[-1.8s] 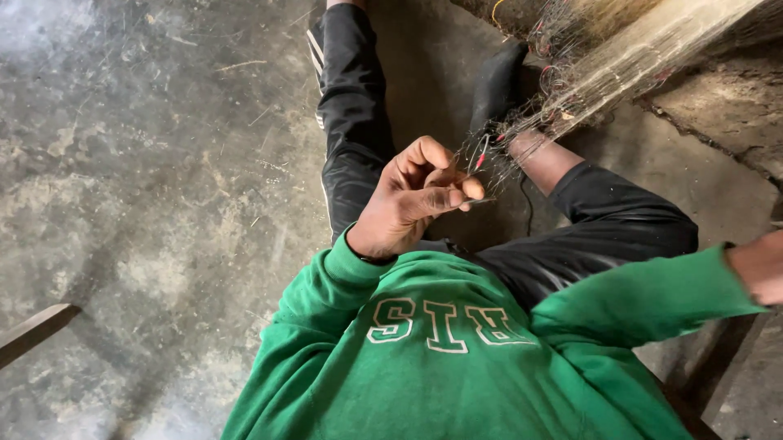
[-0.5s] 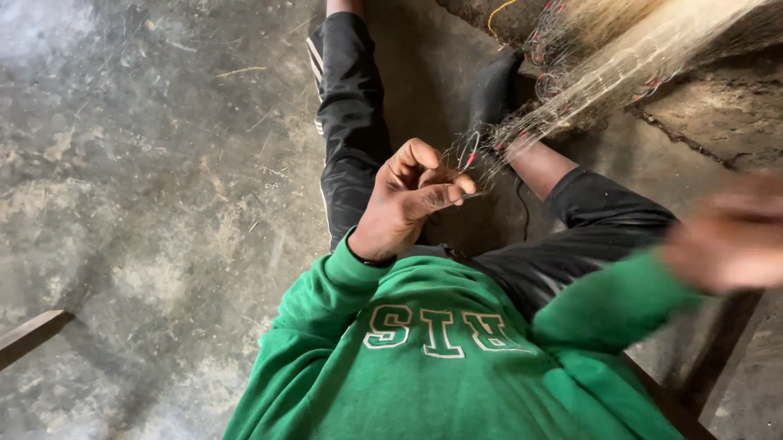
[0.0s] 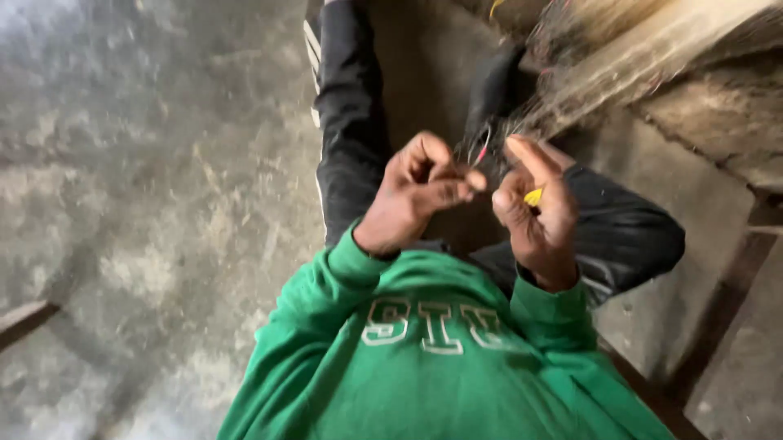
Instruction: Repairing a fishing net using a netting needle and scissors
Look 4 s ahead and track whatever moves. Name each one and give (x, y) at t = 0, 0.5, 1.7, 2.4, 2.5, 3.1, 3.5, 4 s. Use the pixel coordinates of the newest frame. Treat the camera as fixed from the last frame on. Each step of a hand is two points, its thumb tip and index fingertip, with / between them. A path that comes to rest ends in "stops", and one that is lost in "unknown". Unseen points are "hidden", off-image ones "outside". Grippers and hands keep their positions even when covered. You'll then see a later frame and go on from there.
yellow netting needle: (533, 197) (548, 192) (543, 218) (549, 235) (553, 236) stops
pale fishing net with metal rings: (630, 64) (638, 74) (665, 44) (644, 34) (640, 33) (641, 46) stops
left hand: (478, 193)/(444, 178) (477, 199)/(451, 171) (485, 179)/(453, 170) (477, 177)/(434, 178) (478, 176)/(435, 174) (477, 175)/(438, 174) (471, 171)/(435, 173) (471, 170)/(435, 171)
right hand: (486, 200)/(493, 168) (512, 185)/(537, 132) (564, 222)/(518, 193) (569, 230)/(529, 217) (572, 231)/(534, 218) (577, 237)/(533, 227) stops

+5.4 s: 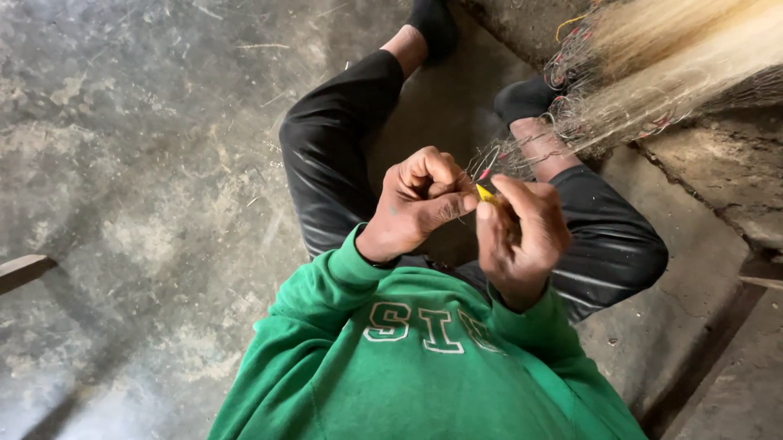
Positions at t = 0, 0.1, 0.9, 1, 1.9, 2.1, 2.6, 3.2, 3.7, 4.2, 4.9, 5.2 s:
yellow netting needle: (487, 196) (485, 190) (505, 210) (496, 206) (545, 296) (470, 257) (446, 255) (487, 203) (495, 220) (485, 209) (454, 235) (486, 316)
pale fishing net with metal rings: (655, 86) (660, 87) (632, 93) (634, 96) (665, 83) (663, 84) (660, 89) (663, 93) (667, 84) (645, 87) stops
left hand: (478, 203)/(446, 201) (482, 202)/(452, 202) (471, 181)/(447, 163) (470, 182)/(445, 163) (469, 176)/(444, 166) (473, 182)/(449, 174) (478, 194)/(454, 188) (477, 198)/(449, 196) (483, 204)/(461, 204) (462, 180)/(442, 166) (471, 188)/(446, 182) (467, 184)/(431, 185)
right hand: (484, 200)/(497, 177) (482, 194)/(484, 177) (515, 208)/(510, 205) (509, 205)/(503, 199) (517, 291)/(525, 283) (458, 266)/(458, 233) (448, 262)/(432, 235) (493, 206)/(502, 206) (491, 208)/(493, 214) (492, 208)/(487, 201) (455, 234)/(460, 224) (465, 313)/(475, 319)

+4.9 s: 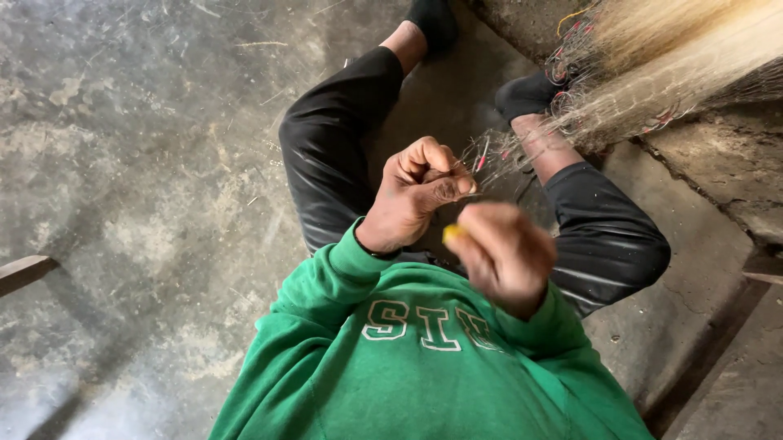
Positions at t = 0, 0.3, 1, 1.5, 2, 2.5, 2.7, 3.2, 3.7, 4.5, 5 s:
yellow netting needle: (454, 233) (487, 315) (429, 300) (426, 273) (474, 200) (447, 207) (451, 200) (497, 243) (507, 301) (512, 213) (502, 180)
pale fishing net with metal rings: (648, 83) (650, 81) (662, 79) (663, 79) (656, 81) (649, 77) (649, 78) (649, 77) (655, 77) (668, 75) (655, 72)
left hand: (471, 185)/(446, 180) (467, 182)/(430, 183) (462, 196)/(434, 196) (443, 203)/(429, 184) (438, 207)/(426, 178) (437, 181)/(432, 185) (438, 177)/(430, 185) (436, 186)/(425, 184) (438, 187)/(426, 183) (422, 185)/(416, 181) (425, 192)/(416, 187)
right hand: (454, 233)/(459, 223) (466, 312)/(475, 319) (409, 309)/(398, 275) (424, 282)/(400, 246) (481, 198)/(487, 204) (446, 217)/(450, 199) (453, 207)/(455, 190) (480, 253)/(482, 222) (468, 307)/(463, 283) (521, 214)/(511, 204) (509, 173)/(510, 186)

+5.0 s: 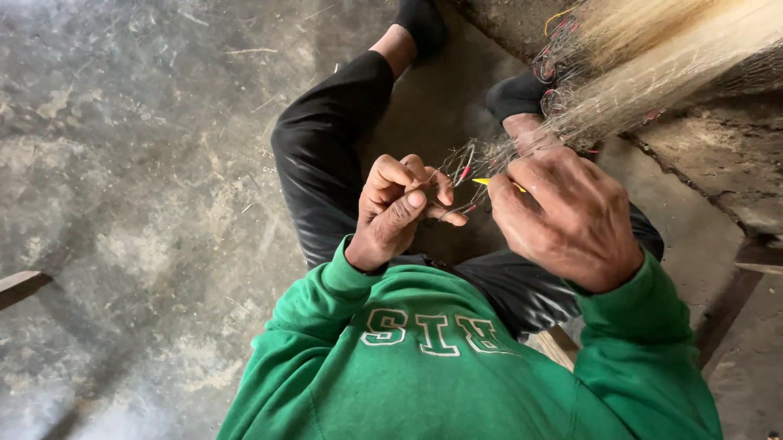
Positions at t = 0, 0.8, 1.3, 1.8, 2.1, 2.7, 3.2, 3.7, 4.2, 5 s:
yellow netting needle: (495, 183) (365, 319) (354, 338) (471, 194) (471, 191) (465, 231) (324, 374) (365, 405) (331, 375) (433, 272)
left hand: (419, 197)/(411, 193) (442, 197)/(424, 184) (436, 196)/(418, 180) (429, 213)/(414, 182) (431, 210)/(415, 187) (442, 181)/(433, 182) (427, 182)/(425, 171) (456, 195)/(429, 187) (470, 201)/(439, 196) (421, 157)/(443, 163)
right hand: (502, 176)/(504, 189) (370, 309)/(366, 314) (331, 410)/(327, 408) (477, 190)/(480, 194) (479, 187)/(484, 193) (417, 253)/(416, 249) (332, 363)/(320, 366) (380, 430)/(356, 432) (341, 392)/(301, 396) (436, 271)/(435, 268)

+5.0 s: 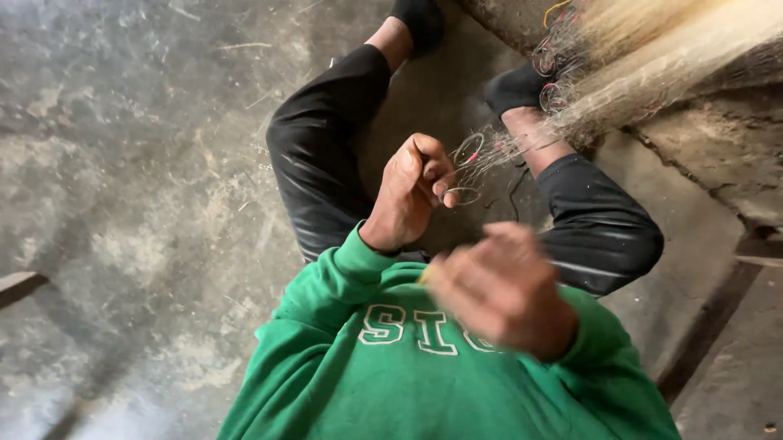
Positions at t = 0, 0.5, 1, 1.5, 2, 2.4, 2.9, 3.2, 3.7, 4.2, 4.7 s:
yellow netting needle: (427, 276) (481, 184) (477, 179) (486, 198) (613, 185) (596, 212) (563, 261) (472, 270) (541, 240) (531, 196) (539, 207)
pale fishing net with metal rings: (639, 61) (634, 56) (632, 54) (634, 49) (634, 54) (640, 55) (640, 54) (635, 55) (624, 55) (630, 59) (644, 66)
left hand: (412, 158)/(436, 163) (447, 173)/(441, 153) (449, 175)/(444, 160) (461, 154)/(466, 169) (454, 169)/(446, 164) (456, 171)/(450, 164) (466, 186)/(461, 168) (464, 183)/(461, 172) (438, 178)/(440, 163) (448, 179)/(446, 156) (454, 175)/(451, 163)
right hand: (429, 275)/(429, 272) (498, 188)/(477, 169) (494, 183)/(475, 164) (480, 195)/(487, 188) (588, 177)/(587, 169) (560, 213)/(556, 211) (520, 260)/(497, 247) (463, 270)/(440, 252) (505, 250)/(510, 208) (494, 203)/(488, 203) (500, 223)/(501, 223)

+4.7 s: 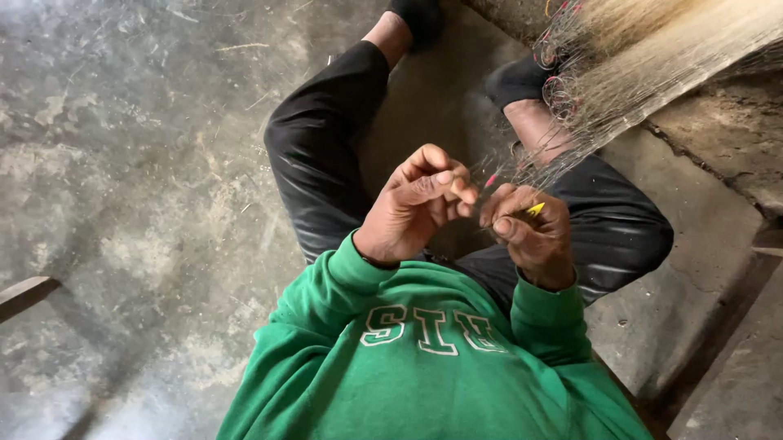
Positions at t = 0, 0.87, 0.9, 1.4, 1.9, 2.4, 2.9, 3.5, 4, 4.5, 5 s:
yellow netting needle: (536, 209) (559, 256) (561, 253) (559, 240) (556, 256) (557, 244) (552, 220) (605, 260) (483, 202) (476, 207) (475, 207)
pale fishing net with metal rings: (644, 66) (660, 70) (660, 68) (638, 72) (647, 75) (630, 71) (628, 71) (617, 63) stops
left hand: (450, 176)/(447, 164) (525, 171)/(536, 190) (517, 166)/(528, 184) (453, 168)/(468, 176) (542, 203)/(545, 218) (470, 181)/(482, 189) (455, 176)/(467, 189) (437, 175)/(440, 187) (438, 176)/(451, 192) stops
right hand: (496, 225)/(498, 225) (507, 241)/(509, 245) (510, 239)/(512, 244) (509, 233)/(511, 240) (507, 248)/(508, 250) (510, 234)/(513, 238) (500, 218)/(500, 218) (626, 268)/(600, 242) (486, 201)/(493, 199) (481, 206)/(489, 207) (479, 206)/(491, 207)

